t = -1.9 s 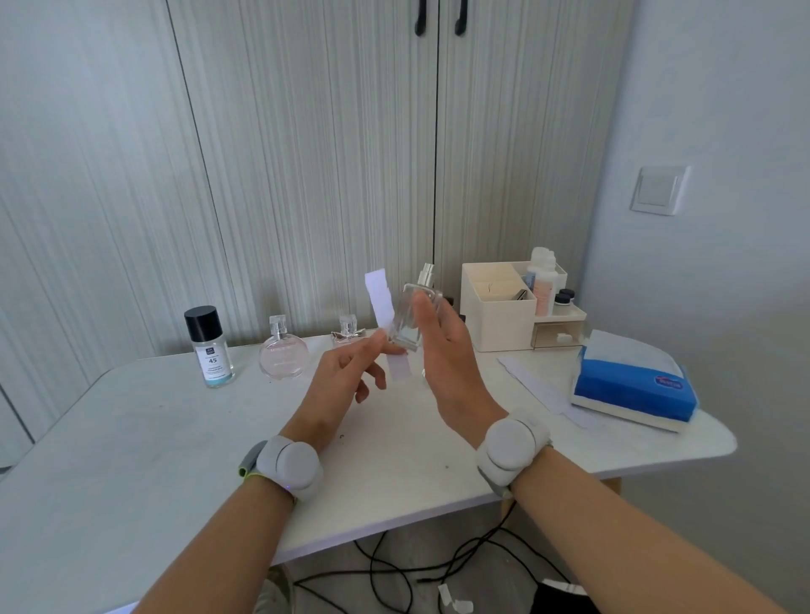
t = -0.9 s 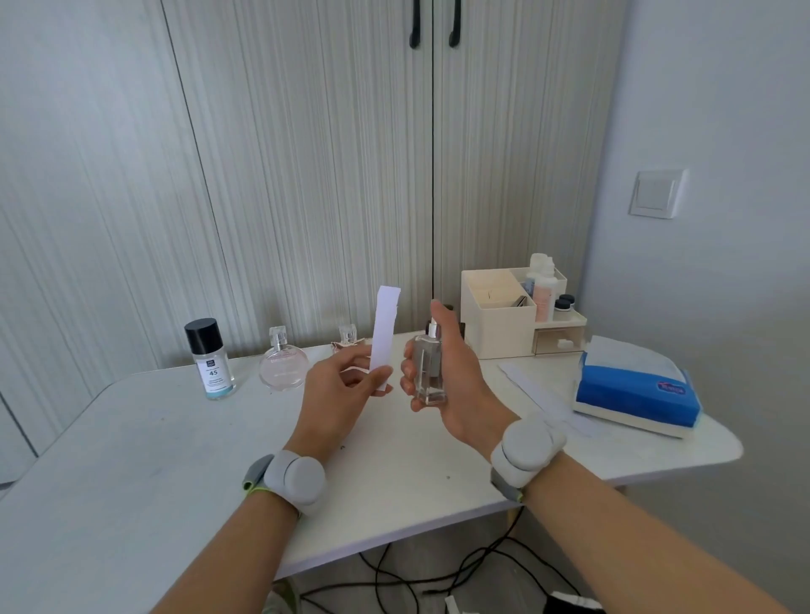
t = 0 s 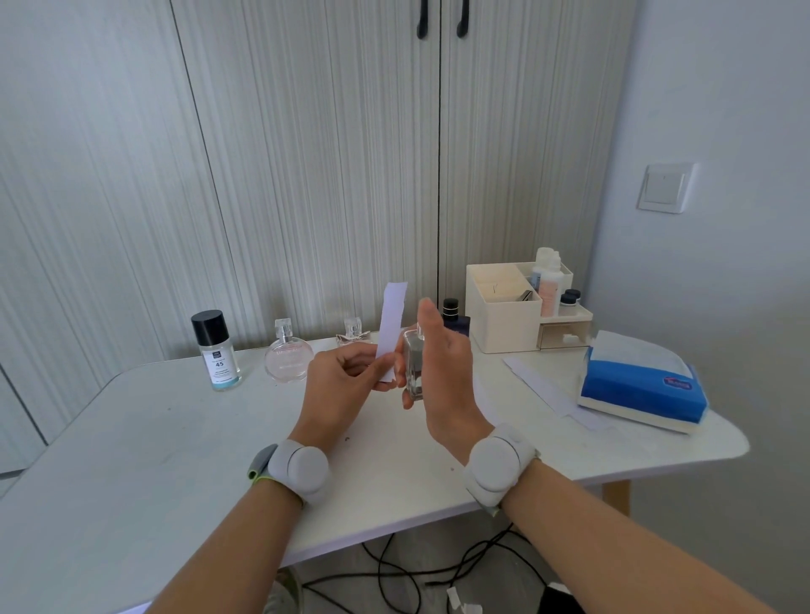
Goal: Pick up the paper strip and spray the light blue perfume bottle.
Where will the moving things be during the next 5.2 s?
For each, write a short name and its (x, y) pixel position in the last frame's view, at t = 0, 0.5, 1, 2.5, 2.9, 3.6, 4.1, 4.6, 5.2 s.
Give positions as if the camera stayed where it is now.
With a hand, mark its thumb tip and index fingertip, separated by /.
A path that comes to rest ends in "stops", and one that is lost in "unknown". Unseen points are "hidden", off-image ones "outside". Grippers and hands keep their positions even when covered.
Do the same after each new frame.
light blue perfume bottle: (414, 363) (414, 365) (425, 359) (395, 385) (396, 388) (396, 388) (396, 388) (396, 388) (403, 368)
round silver perfume cap: (434, 375) (434, 375) (434, 375) (434, 375) (434, 375) (404, 326) (393, 351) (393, 353) (406, 334)
white paper test strip: (390, 329) (389, 329) (372, 323) (365, 302) stops
left hand: (386, 357)/(390, 352) (384, 356)/(388, 350) (370, 346)/(373, 346) (357, 334)/(366, 346) stops
right hand: (424, 300)/(397, 349) (421, 301)/(398, 349) (417, 311)/(402, 338) (376, 389)/(389, 356) (433, 327)/(427, 318) (410, 330)/(405, 313) (399, 351)/(388, 333) (398, 357)/(387, 340) (402, 333)/(402, 321)

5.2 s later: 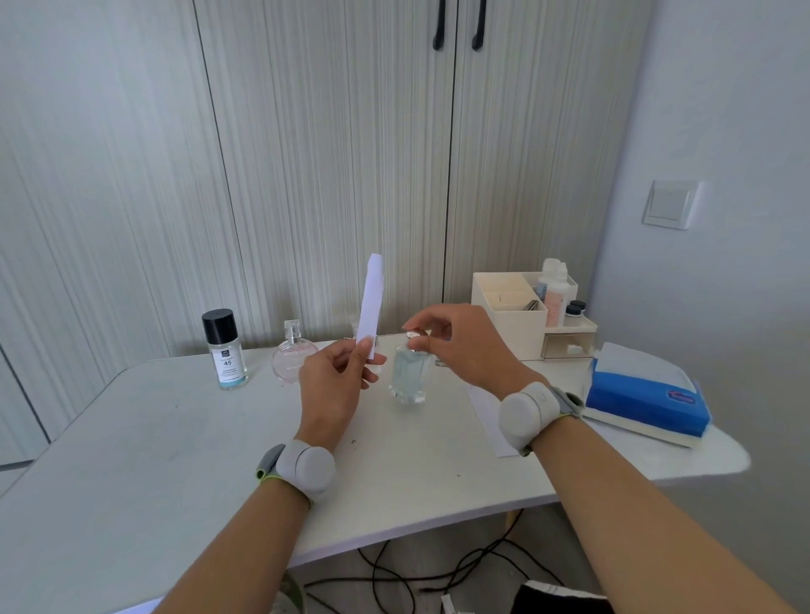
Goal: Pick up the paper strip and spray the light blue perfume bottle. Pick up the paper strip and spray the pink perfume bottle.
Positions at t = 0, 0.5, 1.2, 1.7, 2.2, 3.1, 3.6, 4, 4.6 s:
light blue perfume bottle: (410, 373) (412, 352) (401, 347) stops
round silver perfume cap: (415, 339) (412, 318) (402, 316) stops
white paper test strip: (371, 305) (373, 304) (367, 300) (365, 301) (389, 304) (424, 364) (427, 399) (422, 419) (422, 419)
left hand: (363, 336)/(370, 348) (364, 336)/(372, 348) (361, 334)/(369, 347) (359, 334)/(368, 348) (383, 335)/(392, 350) (374, 336)/(390, 355) (364, 333)/(379, 362) stops
right hand: (411, 338)/(410, 327) (399, 317)/(411, 317) (386, 313)/(411, 318) (382, 310)/(414, 318) (414, 340)/(415, 342) (425, 374)/(431, 376) (428, 417)/(435, 413) (428, 412)/(436, 393) (544, 383)/(549, 367)

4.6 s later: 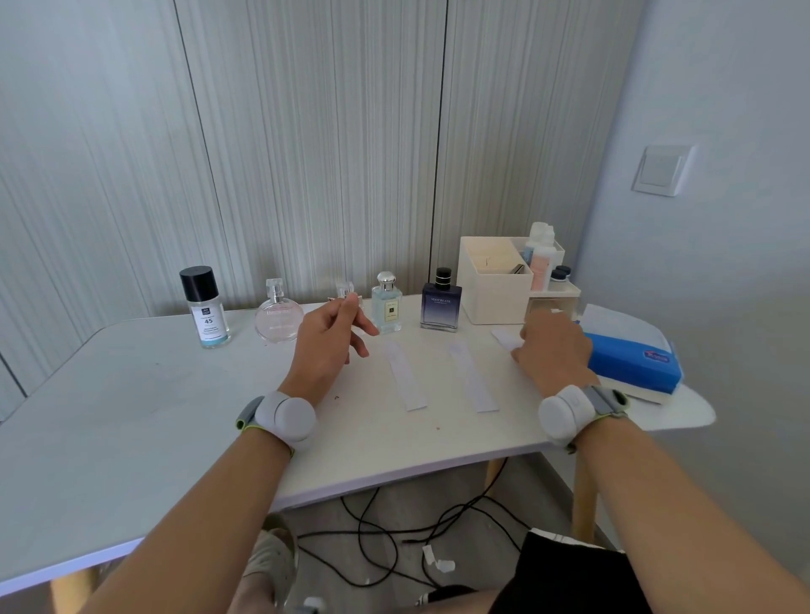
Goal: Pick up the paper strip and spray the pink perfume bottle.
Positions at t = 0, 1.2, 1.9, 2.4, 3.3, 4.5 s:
white paper test strip: (509, 342) (506, 298) (388, 276) (303, 253) (307, 250) (327, 260)
square pink perfume bottle: hidden hidden (341, 313) (341, 313) (340, 337) (335, 351)
clear perfume cap with silver bow: (344, 290) (344, 290) (344, 290) (344, 290) (350, 303) (389, 330)
left hand: (351, 293)/(365, 324) (351, 294)/(365, 325) (384, 309)/(388, 325) (308, 290)/(319, 305) (300, 286)/(313, 308) (320, 298)/(323, 310)
right hand: (526, 344)/(532, 329) (514, 300)/(521, 301) (391, 266)/(399, 271) (361, 281)/(347, 271) (344, 299)/(342, 291) (388, 322)/(380, 309)

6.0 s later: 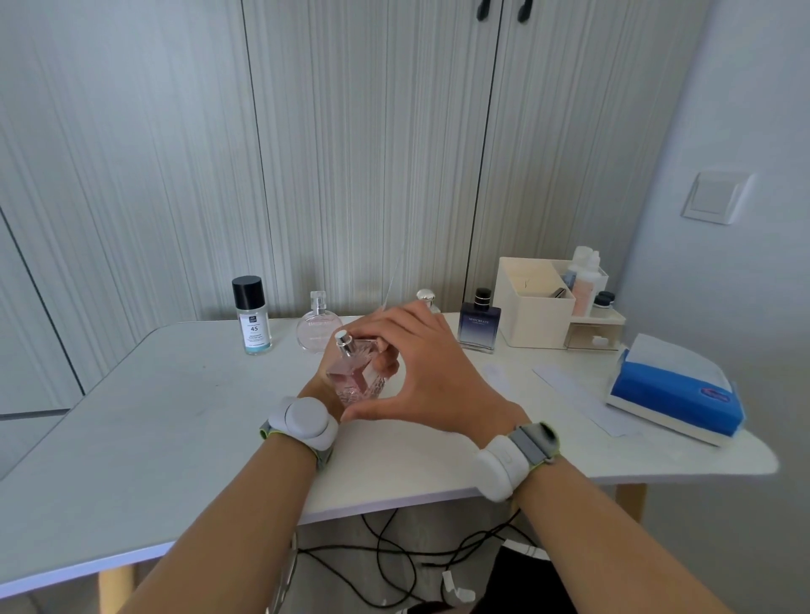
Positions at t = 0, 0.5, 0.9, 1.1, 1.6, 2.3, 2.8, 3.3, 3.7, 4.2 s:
white paper test strip: hidden hidden hidden (370, 279) (375, 283) (385, 278) (419, 293) stops
square pink perfume bottle: (356, 375) (366, 365) (386, 336) (430, 294) (458, 335) (444, 350) (449, 340) (451, 330) stops
right hand: (344, 415)/(350, 329) (350, 394)/(364, 328) (377, 343)/(391, 300) (437, 280)/(417, 281) (469, 285)/(423, 309) (446, 292)/(420, 333) (459, 284)/(434, 318) (464, 284)/(444, 311) (463, 283)/(445, 316) (463, 285)/(443, 309)

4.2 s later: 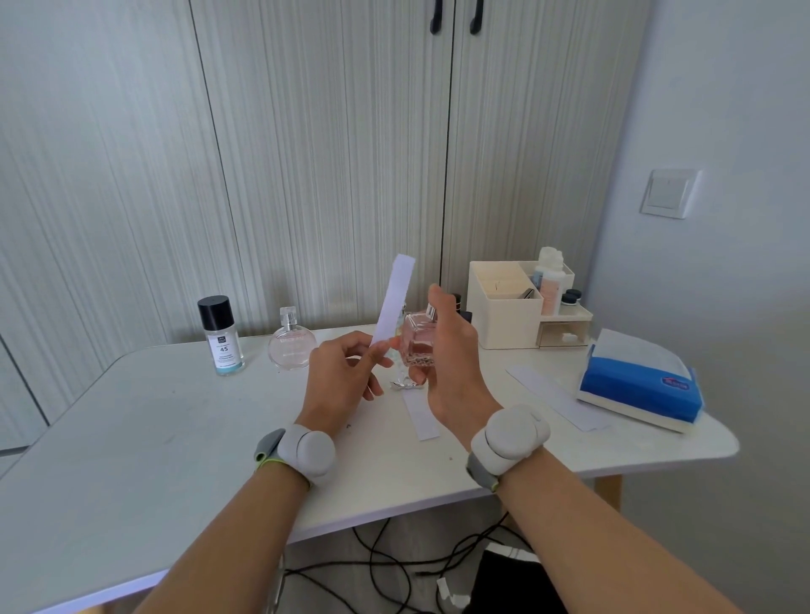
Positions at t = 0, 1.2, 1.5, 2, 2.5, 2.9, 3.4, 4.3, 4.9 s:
white paper test strip: (394, 300) (351, 288) (348, 286) (346, 286) (328, 287) stops
square pink perfume bottle: (419, 338) (404, 330) (396, 356) (395, 363) (377, 384) (367, 399) (367, 399) (375, 406) (375, 406)
clear perfume cap with silver bow: (405, 384) (405, 384) hidden hidden hidden hidden hidden (405, 364) (374, 357)
left hand: (385, 338)/(384, 349) (357, 323)/(361, 338) (355, 323)/(359, 338) (355, 321)/(357, 339) (338, 322)/(339, 336) stops
right hand: (428, 293)/(411, 317) (405, 306)/(383, 316) (371, 335)/(383, 326) (351, 364)/(391, 340) (339, 398)/(377, 368) (323, 415)/(372, 380) (323, 422)/(359, 366) (407, 366)/(396, 352) (386, 351)/(368, 337)

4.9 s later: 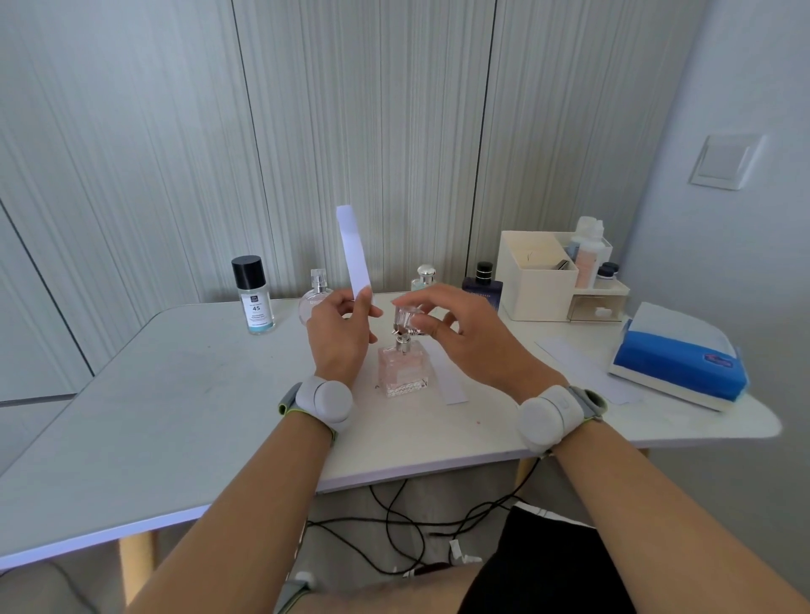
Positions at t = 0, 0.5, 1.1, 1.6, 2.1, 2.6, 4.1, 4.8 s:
white paper test strip: (353, 251) (353, 250) (356, 252) (352, 253) (344, 243) (323, 228) (426, 257) (443, 275)
square pink perfume bottle: (404, 368) (404, 368) (404, 368) (402, 367) (404, 327) (377, 315) (374, 303) (374, 303)
clear perfume cap with silver bow: (406, 319) (404, 334) (403, 337) (401, 336) (403, 299) (377, 290) stops
left hand: (363, 283)/(365, 298) (363, 284)/(364, 298) (364, 283)/(364, 297) (363, 283)/(365, 300) (356, 275)/(362, 298) (339, 269)/(345, 289) (421, 299)/(420, 316) (433, 313)/(431, 327)
right hand: (417, 315)/(399, 300) (407, 336)/(393, 314) (404, 338)/(393, 317) (387, 383)/(384, 323) (388, 338)/(397, 300) (371, 317)/(371, 284) (439, 289)/(446, 284) (450, 279)/(453, 281)

